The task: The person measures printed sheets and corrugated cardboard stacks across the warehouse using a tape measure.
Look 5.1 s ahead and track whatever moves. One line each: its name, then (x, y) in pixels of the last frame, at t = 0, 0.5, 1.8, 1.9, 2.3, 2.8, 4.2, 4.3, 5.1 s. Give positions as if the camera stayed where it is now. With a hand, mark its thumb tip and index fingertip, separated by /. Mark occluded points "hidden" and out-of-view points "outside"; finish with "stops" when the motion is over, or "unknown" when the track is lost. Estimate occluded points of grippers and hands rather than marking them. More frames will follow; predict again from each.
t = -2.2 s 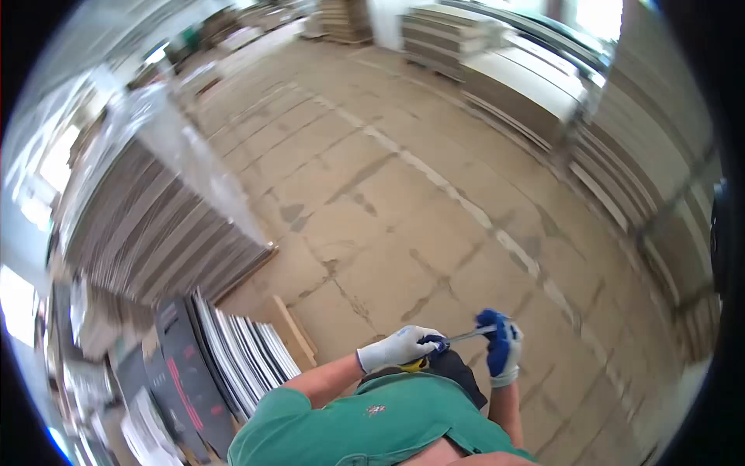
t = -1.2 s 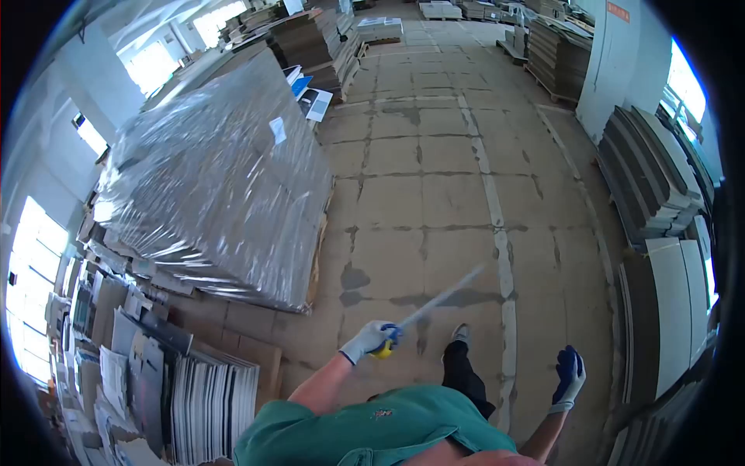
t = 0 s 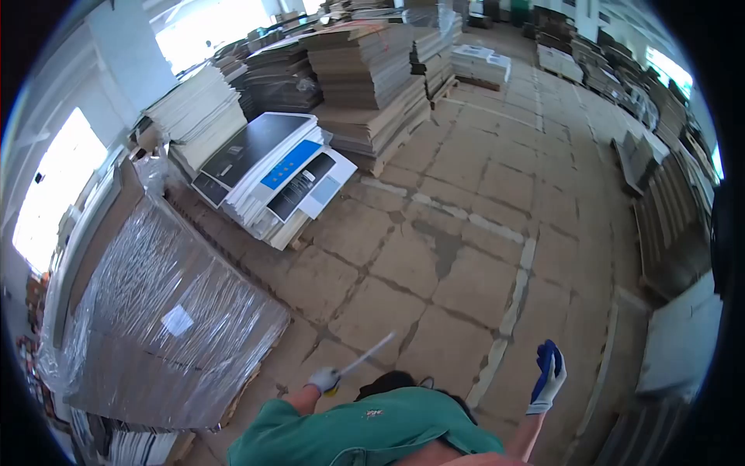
yellow tape measure: (331, 386) (403, 241) (476, 61) (475, 56) (456, 45) (445, 41) (444, 42) (444, 42) (433, 32)
left hand: (338, 375)/(335, 375) (405, 229)/(403, 234) (477, 58)/(478, 60) (476, 55)/(477, 57) (453, 47)/(454, 49) (440, 39)/(441, 41) (439, 41)/(439, 43) (439, 42)/(440, 43) (431, 32)/(432, 34)
right hand: (553, 354)/(551, 345) (551, 158)/(549, 159) (494, 54)/(493, 56) (485, 49)/(483, 51) (454, 30)/(453, 31) (422, 32)/(418, 31) (423, 32)/(419, 32) (424, 30)/(420, 29) (436, 31)/(436, 30)

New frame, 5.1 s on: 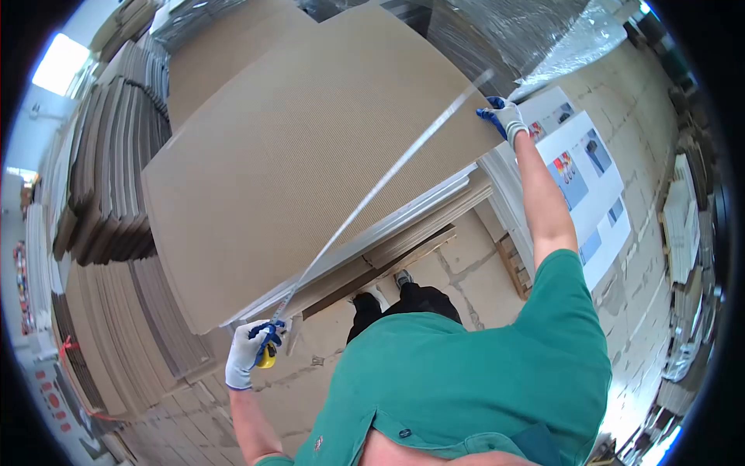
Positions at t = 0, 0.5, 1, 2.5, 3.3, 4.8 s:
yellow tape measure: (267, 352) (225, 331) (237, 322) (244, 373) (341, 402) (365, 352)
large brown corrugated cardboard sheet: (320, 157) (317, 151) (286, 178) (302, 162) (296, 149) (309, 160)
left hand: (271, 328)/(280, 326) (233, 313)/(238, 312) (228, 309)/(232, 309) (230, 354)/(237, 353) (339, 381)/(350, 375) (348, 330)/(355, 322)
right hand: (479, 109)/(491, 95) (494, 106)/(495, 97) (488, 93)/(491, 102) (524, 100)/(518, 98) (491, 116)/(488, 108) (488, 114)/(488, 107)

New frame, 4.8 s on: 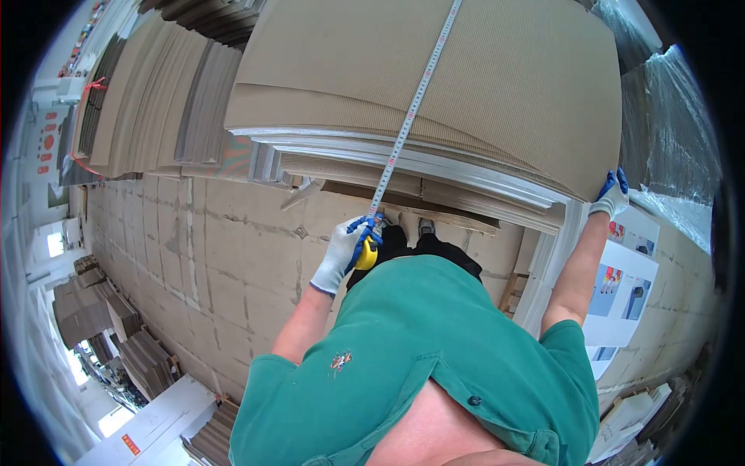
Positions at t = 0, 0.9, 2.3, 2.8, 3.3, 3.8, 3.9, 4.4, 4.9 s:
yellow tape measure: (365, 252) (357, 244) (347, 340) (343, 337) (314, 362) (292, 355) (284, 344) (271, 392) (243, 350)
large brown corrugated cardboard sheet: (448, 64) (417, 60) stops
blue and white work glove: hidden hidden hidden hidden (327, 357) (297, 348) (286, 365) (282, 391) (244, 339)
left hand: (368, 221)/(379, 219) (356, 214)/(364, 204) (343, 329)/(345, 327) (341, 325)/(344, 321) (309, 350)/(316, 343) (286, 339)/(288, 337) (272, 334)/(274, 332) (267, 383)/(270, 374) (235, 339)/(238, 337)
right hand: (611, 172)/(615, 167) (614, 172)/(619, 167) (468, 327)/(471, 327) (458, 340)/(455, 340) (306, 347)/(305, 351) (273, 345)/(275, 347) (267, 357)/(267, 358) (272, 382)/(267, 379) (330, 406)/(332, 409)

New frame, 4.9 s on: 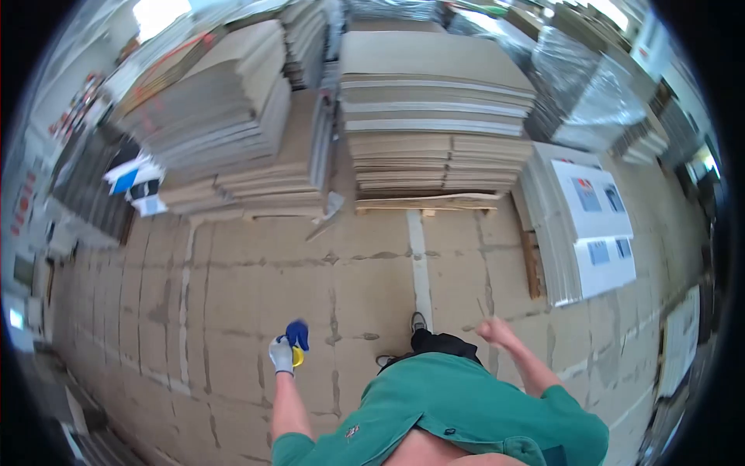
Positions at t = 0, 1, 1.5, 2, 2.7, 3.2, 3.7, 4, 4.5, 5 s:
yellow tape measure: (296, 355) (324, 427) (225, 396) hidden hidden hidden (106, 354) (90, 321) (105, 333) (132, 331)
blue and white work glove: (298, 334) (313, 417) (218, 386) hidden hidden hidden (107, 344) (93, 309) (118, 369) (140, 338)
left hand: (284, 337)/(288, 336) (306, 425)/(312, 425) (214, 393)/(219, 396) (135, 353)/(137, 353) (110, 320)/(112, 321) unknown
right hand: (471, 329)/(474, 337) (309, 287)/(309, 288) (220, 285)/(222, 285) (151, 289)/(155, 284) (121, 309)/(128, 305) (106, 305)/(114, 303) (104, 317)/(109, 315) (92, 313)/(99, 314) (115, 367)/(120, 363) (141, 329)/(153, 324)

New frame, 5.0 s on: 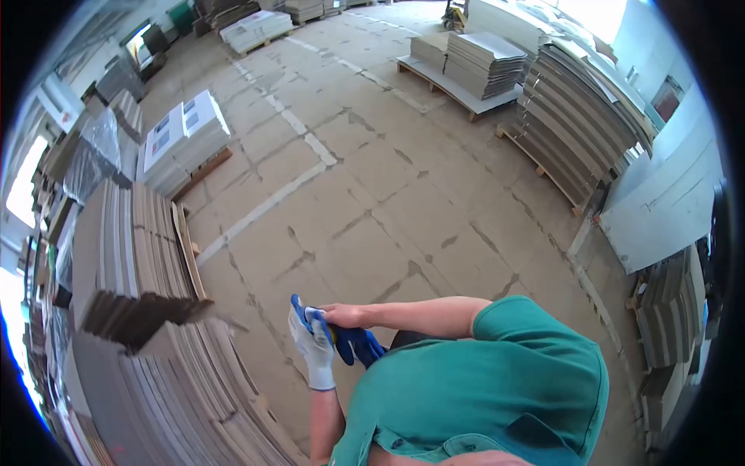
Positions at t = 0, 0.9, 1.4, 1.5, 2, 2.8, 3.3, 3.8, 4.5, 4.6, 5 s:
yellow tape measure: (320, 327) (159, 221) (112, 234) (101, 243) (70, 241) stops
blue and white work glove: (353, 339) (174, 220) (154, 168) (162, 159) (180, 181) (200, 183) (203, 182) (198, 182) (206, 183) stops
left hand: (314, 317)/(293, 304) (162, 217)/(161, 213) (121, 244)/(120, 241) (109, 254)/(108, 252) (73, 237)/(71, 240) stops
right hand: (315, 324)/(309, 324) (160, 210)/(164, 221) (151, 160)/(151, 165) (157, 148)/(158, 154) (173, 179)/(175, 181) (192, 183)/(196, 184) (194, 181)/(200, 182) (190, 182)/(195, 183) (198, 181)/(203, 182) stops

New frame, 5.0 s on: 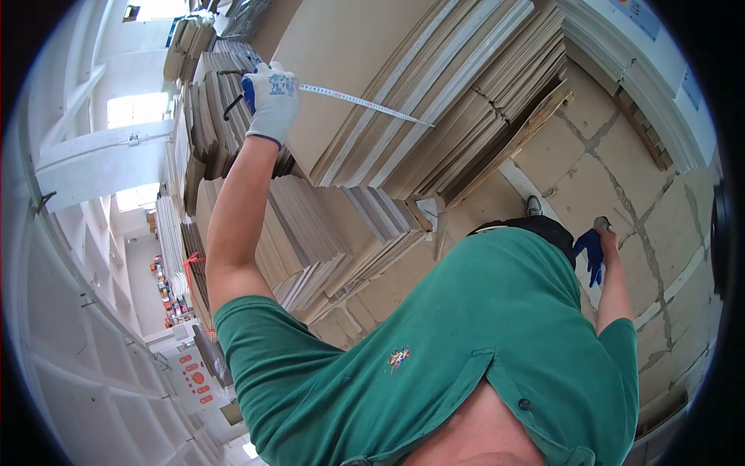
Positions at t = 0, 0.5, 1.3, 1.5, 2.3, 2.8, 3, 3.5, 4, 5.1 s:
yellow tape measure: (268, 86) (262, 151) (465, 392) (478, 407) (388, 424) (349, 426) (339, 436) (325, 449) (310, 444) (297, 447)
blue and white work glove: (592, 249) (589, 257) (498, 279) (440, 314) (376, 369) (355, 387) (327, 400) (303, 435) (299, 432) (290, 441)
left hand: (283, 85)/(278, 83) (283, 141)/(278, 142) (490, 404)/(490, 406) (478, 400)/(479, 402) (353, 408)/(357, 407) (343, 422)/(345, 420) (336, 434)/(338, 432) (327, 446)/(328, 445) (314, 443)/(314, 441) (294, 448)/(296, 447)
right hand: (597, 227)/(599, 231) (593, 236)/(589, 235) (477, 273)/(490, 264) (422, 315)/(431, 305) (365, 368)/(371, 360) (348, 384)/(350, 383) (324, 401)/(325, 398) (299, 436)/(302, 436) (296, 432)/(297, 432) (288, 443)/(290, 443)

